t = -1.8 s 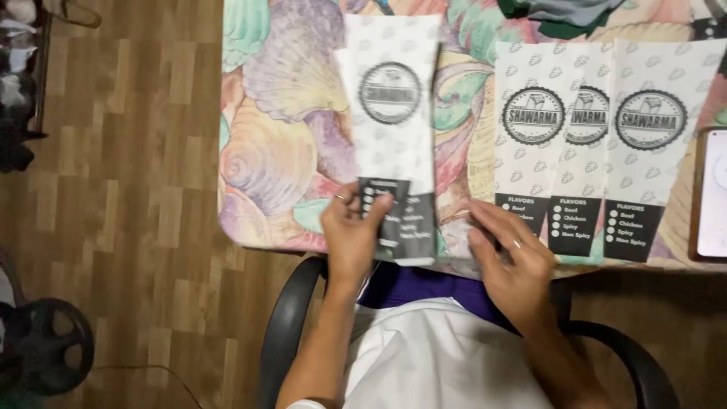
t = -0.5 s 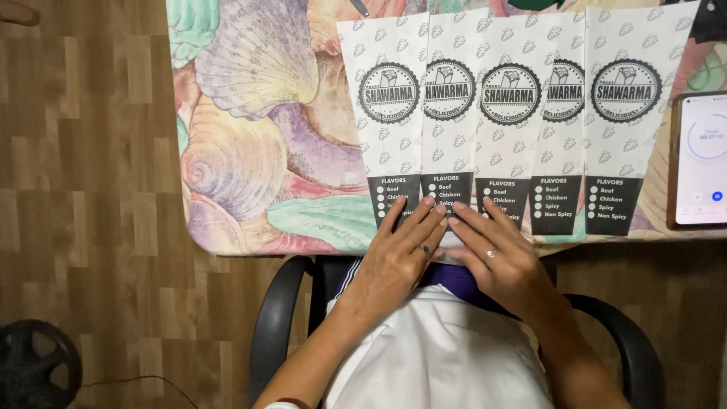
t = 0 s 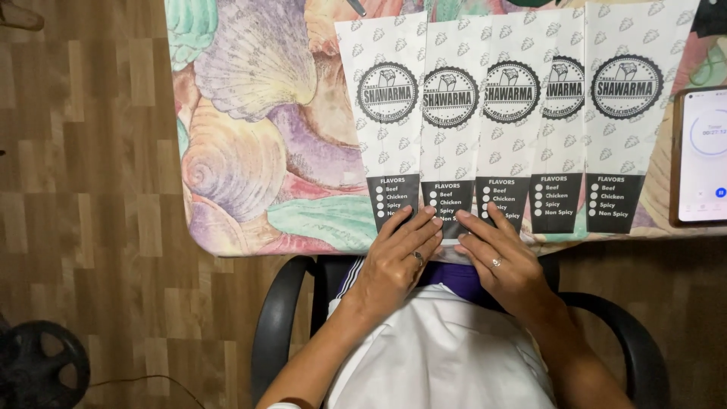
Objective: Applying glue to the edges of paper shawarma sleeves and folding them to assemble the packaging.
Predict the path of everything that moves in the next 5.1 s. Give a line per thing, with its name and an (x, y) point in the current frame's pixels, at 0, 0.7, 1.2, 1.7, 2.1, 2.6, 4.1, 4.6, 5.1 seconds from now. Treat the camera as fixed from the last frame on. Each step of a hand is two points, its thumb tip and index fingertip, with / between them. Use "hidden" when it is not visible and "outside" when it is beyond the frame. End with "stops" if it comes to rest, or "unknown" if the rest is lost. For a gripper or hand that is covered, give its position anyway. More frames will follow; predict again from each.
left hand: (445, 245)/(443, 236) (441, 233)/(437, 235) (398, 241)/(391, 228) (392, 248)/(393, 229) (389, 245)/(391, 236) (388, 233)/(387, 234) (447, 249)/(476, 226) (450, 246)/(462, 215) (449, 252)/(458, 224)
right hand: (453, 244)/(456, 237) (455, 231)/(463, 236) (466, 229)/(456, 226) (401, 246)/(400, 230) (403, 242)/(405, 239) (404, 235)/(410, 237) (513, 237)/(519, 213) (487, 244)/(501, 214) (483, 247)/(498, 217)

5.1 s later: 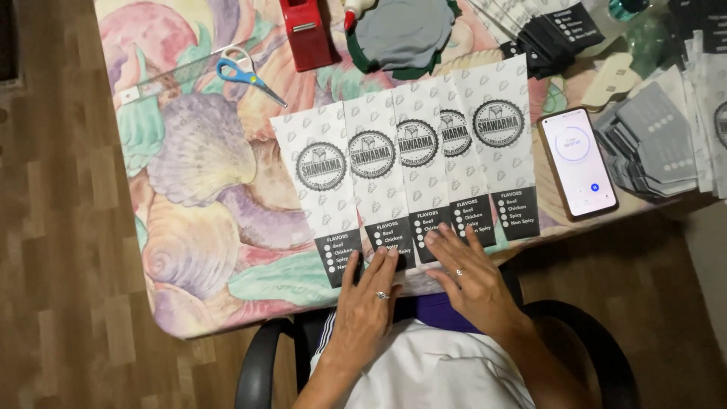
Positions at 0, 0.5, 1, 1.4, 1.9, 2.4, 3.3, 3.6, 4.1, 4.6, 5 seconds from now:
white glue bottle with red tip: (358, 6) (358, 6) outside (456, 5) (670, 216) (609, 222) (618, 230) (622, 231) (609, 231) (598, 233) (622, 232)
left hand: (395, 282)/(393, 256) (385, 279)/(401, 268) (383, 262)/(362, 284) (420, 246)/(394, 271) (533, 240)/(521, 219) (528, 241)/(518, 217) (523, 243)/(515, 218) (519, 241)/(516, 219) (528, 233)/(517, 218) (529, 245)/(514, 219) (536, 239)/(517, 216)
right hand: (427, 272)/(427, 243) (451, 124)/(452, 112) outside outside (637, 234)/(669, 223) (571, 244)/(600, 232) (584, 249)/(620, 244) (586, 248)/(621, 248) (574, 250)/(605, 249) (563, 251)/(596, 242) (587, 248)/(620, 245)

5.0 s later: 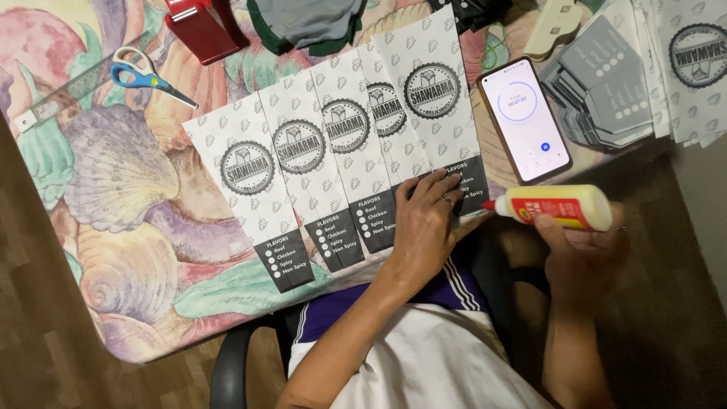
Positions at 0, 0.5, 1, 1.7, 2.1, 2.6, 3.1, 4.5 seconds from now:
white glue bottle with red tip: (553, 207) (577, 207) (516, 216) (521, 218) (486, 224) (489, 222) (533, 217) (465, 232)
left hand: (483, 215)/(463, 192) (465, 223)/(461, 186) (425, 229)/(427, 213) (427, 233)/(425, 214) (433, 239)/(425, 213) (410, 226)/(426, 220) (417, 231)/(421, 210) (379, 243)/(379, 235)
right hand: (540, 214)/(573, 207) (566, 218)/(602, 222) (508, 224)/(538, 212) (512, 225)/(544, 220) (477, 233)/(505, 215) (475, 236)/(511, 216) (525, 227)/(557, 228) (455, 242)/(491, 226)

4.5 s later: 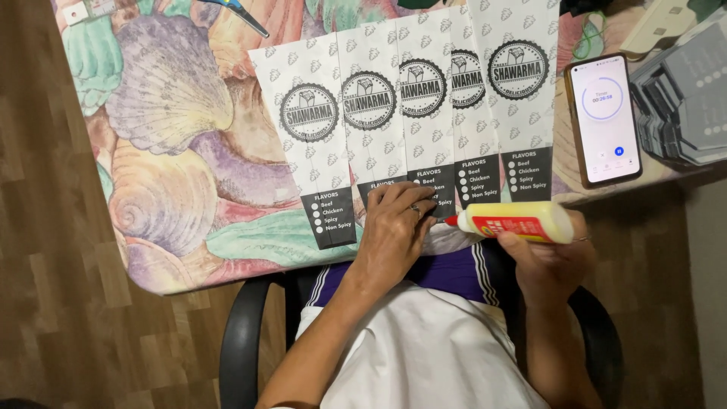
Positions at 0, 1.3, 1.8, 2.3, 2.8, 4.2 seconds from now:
white glue bottle with red tip: (513, 222) (516, 224) (433, 229) (476, 222) (432, 227) (392, 227)
left hand: (432, 215)/(435, 207) (389, 213)/(398, 202) (387, 246)/(387, 224) (391, 232)/(387, 222) (370, 228)/(386, 225) (329, 254)/(326, 235)
right hand: (501, 230)/(543, 220) (509, 227)/(542, 216) (427, 243)/(452, 222) (475, 233)/(505, 211) (429, 241)/(456, 218) (397, 236)/(419, 214)

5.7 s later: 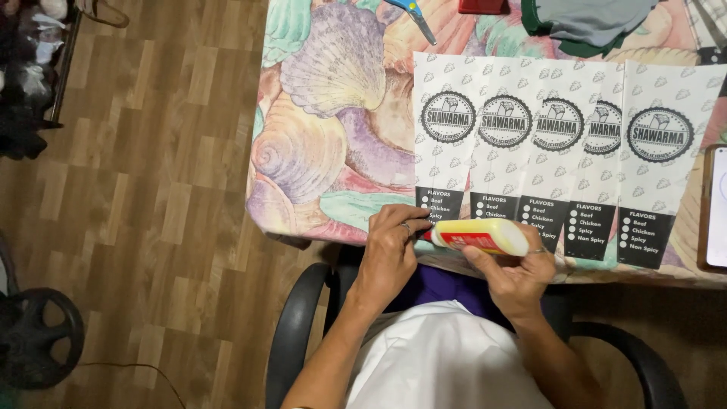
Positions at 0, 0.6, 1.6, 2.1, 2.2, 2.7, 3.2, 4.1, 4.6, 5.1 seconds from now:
white glue bottle with red tip: (478, 236) (469, 230) (380, 37) (352, 3) stops
left hand: (409, 232)/(430, 232) (404, 232)/(429, 231) (392, 233)/(394, 241) (414, 239)/(411, 258) (424, 239)/(409, 264) (471, 232)/(455, 254) (655, 265)/(651, 262) (642, 265)/(633, 259) (634, 256)/(617, 259) (618, 260)/(615, 258)
right hand: (470, 247)/(499, 233) (458, 244)/(484, 227) (363, 37)/(390, 21) (397, 59)/(405, 35) (440, 76)/(440, 56) (675, 156)/(683, 166) (676, 268)/(686, 251) (670, 265)/(668, 264) (665, 260)/(664, 256) (646, 249)/(676, 245)

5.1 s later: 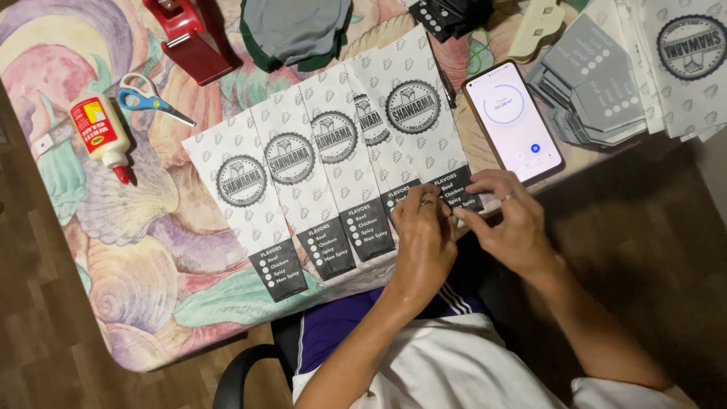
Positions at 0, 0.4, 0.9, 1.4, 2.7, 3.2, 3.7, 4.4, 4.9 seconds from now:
white and black shawarma sleeve: (375, 151) (375, 151) (375, 151) (375, 151) (385, 155) stops
left hand: (453, 222)/(448, 222) (453, 218)/(448, 214) (447, 226)/(446, 216) (460, 217)/(451, 216) (410, 242)/(404, 239) (406, 243)/(402, 239) (405, 235)/(406, 243) (406, 236)/(407, 231) (419, 237)/(404, 229)
right hand: (457, 206)/(472, 193) (475, 194)/(472, 190) (471, 195)/(474, 189) (469, 196)/(474, 188) (426, 237)/(422, 235) (427, 232)/(423, 231) (425, 226)/(428, 226) (422, 218)/(423, 218) (419, 220)/(419, 219)

